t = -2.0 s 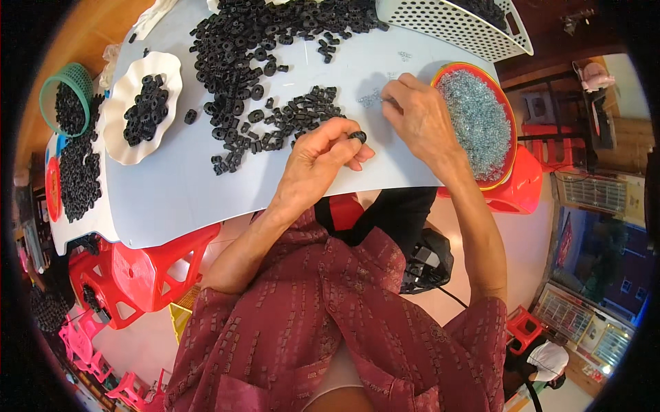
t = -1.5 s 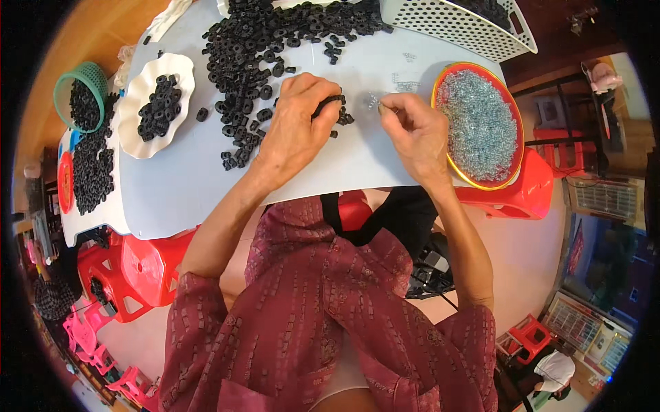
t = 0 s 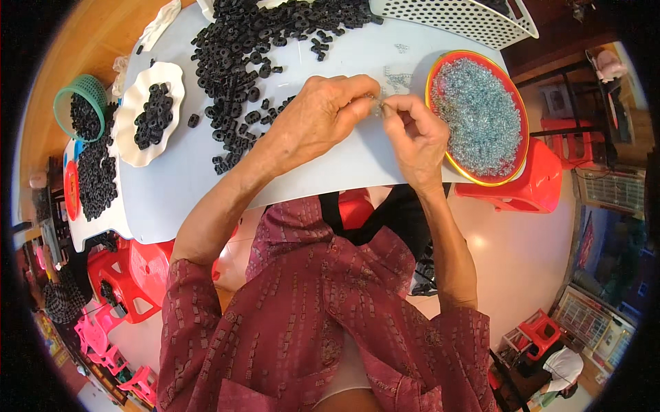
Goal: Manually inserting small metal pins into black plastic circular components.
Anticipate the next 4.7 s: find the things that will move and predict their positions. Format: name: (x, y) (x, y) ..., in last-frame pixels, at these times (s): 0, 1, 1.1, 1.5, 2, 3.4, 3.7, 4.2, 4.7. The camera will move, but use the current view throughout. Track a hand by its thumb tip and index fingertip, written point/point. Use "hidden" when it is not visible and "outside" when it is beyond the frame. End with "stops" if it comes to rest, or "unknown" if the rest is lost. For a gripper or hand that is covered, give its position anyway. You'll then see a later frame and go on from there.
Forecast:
left hand: (364, 103)/(372, 95) (368, 92)/(364, 120) (366, 91)/(364, 118) (368, 105)/(371, 96) (370, 101)/(372, 110) (370, 102)/(374, 110) (380, 107)/(380, 115) (376, 111)/(379, 110) (372, 113)/(375, 108)

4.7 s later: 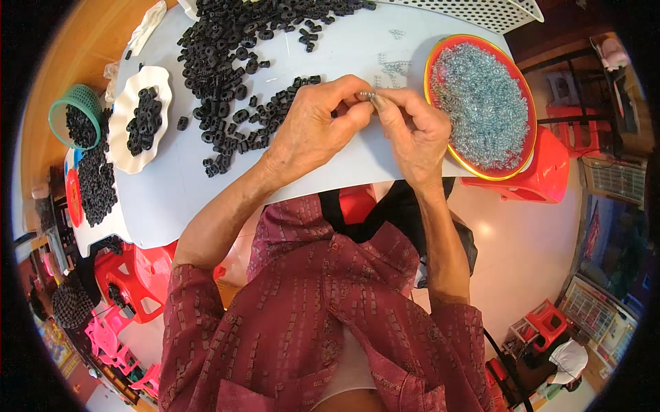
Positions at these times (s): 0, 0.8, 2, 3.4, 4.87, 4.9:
left hand: (366, 105)/(369, 99) (358, 100)/(370, 109) (359, 102)/(367, 107) (357, 95)/(357, 98) (358, 96)/(371, 85) (358, 97)/(371, 87)

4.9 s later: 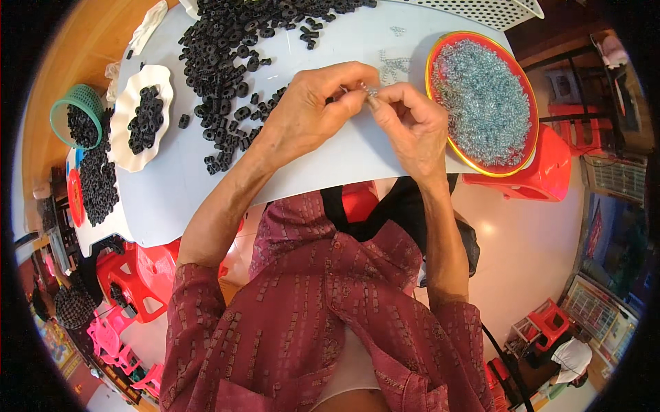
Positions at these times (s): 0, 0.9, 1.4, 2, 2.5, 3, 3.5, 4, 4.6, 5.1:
tangled clump of small metal springs: (369, 90) (373, 92) (375, 91) (374, 87) (371, 86) (374, 88) (353, 84) (354, 84) (375, 89) (371, 93)
left hand: (359, 93)/(371, 83) (360, 93)/(366, 89) (365, 93)/(367, 103) (361, 92)/(369, 94) (357, 90)/(364, 77) (356, 87)/(350, 96) (338, 77)/(340, 70) (341, 87)/(349, 73) (363, 95)/(365, 84) (360, 78)/(368, 85)
right hand: (371, 104)/(376, 105) (379, 99)/(382, 94) (383, 100)/(386, 95) (393, 89)/(377, 87) (385, 94)/(373, 94) (379, 99)/(378, 89) (373, 103)/(382, 101) (373, 99)/(385, 104) (378, 102)/(382, 90) (378, 106)/(380, 102)

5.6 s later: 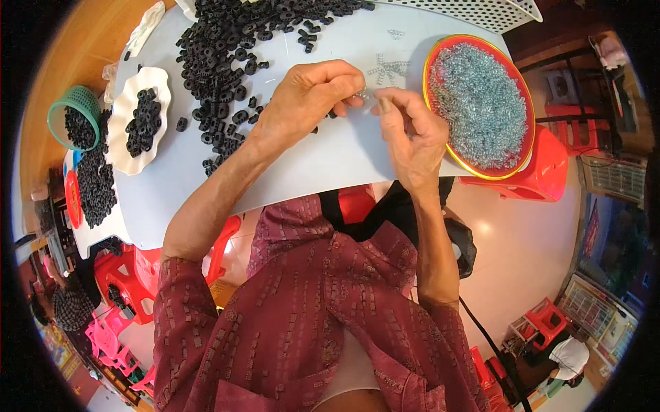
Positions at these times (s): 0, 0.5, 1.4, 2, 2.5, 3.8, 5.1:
left hand: (357, 81)/(364, 90) (365, 96)/(369, 101) (368, 96)/(349, 117) (367, 95)/(370, 104) (366, 97)/(371, 101) (363, 87)/(369, 85) (364, 107)/(376, 98)

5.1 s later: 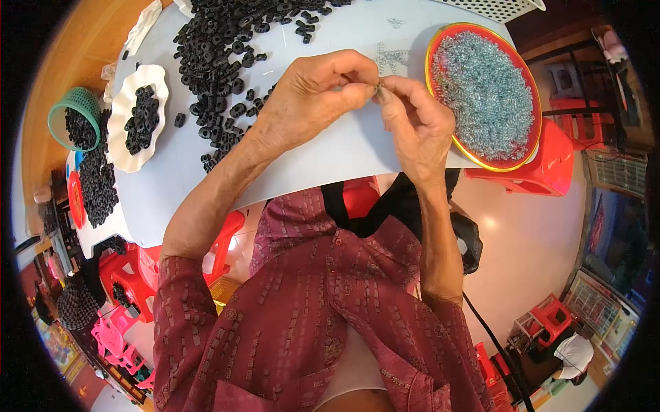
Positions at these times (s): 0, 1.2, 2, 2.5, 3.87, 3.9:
left hand: (365, 97)/(377, 87) (367, 84)/(375, 91) (366, 87)/(376, 93) (365, 83)/(375, 85) (362, 80)/(369, 83) (361, 78)/(368, 81)

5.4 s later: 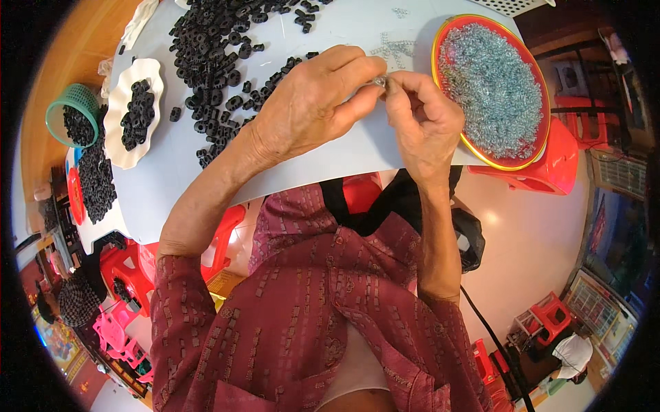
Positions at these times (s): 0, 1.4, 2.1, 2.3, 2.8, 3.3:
left hand: (370, 96)/(381, 73) (371, 83)/(378, 85) (364, 89)/(367, 70) (365, 86)/(366, 83) (366, 72)/(379, 77) (368, 75)/(373, 91)

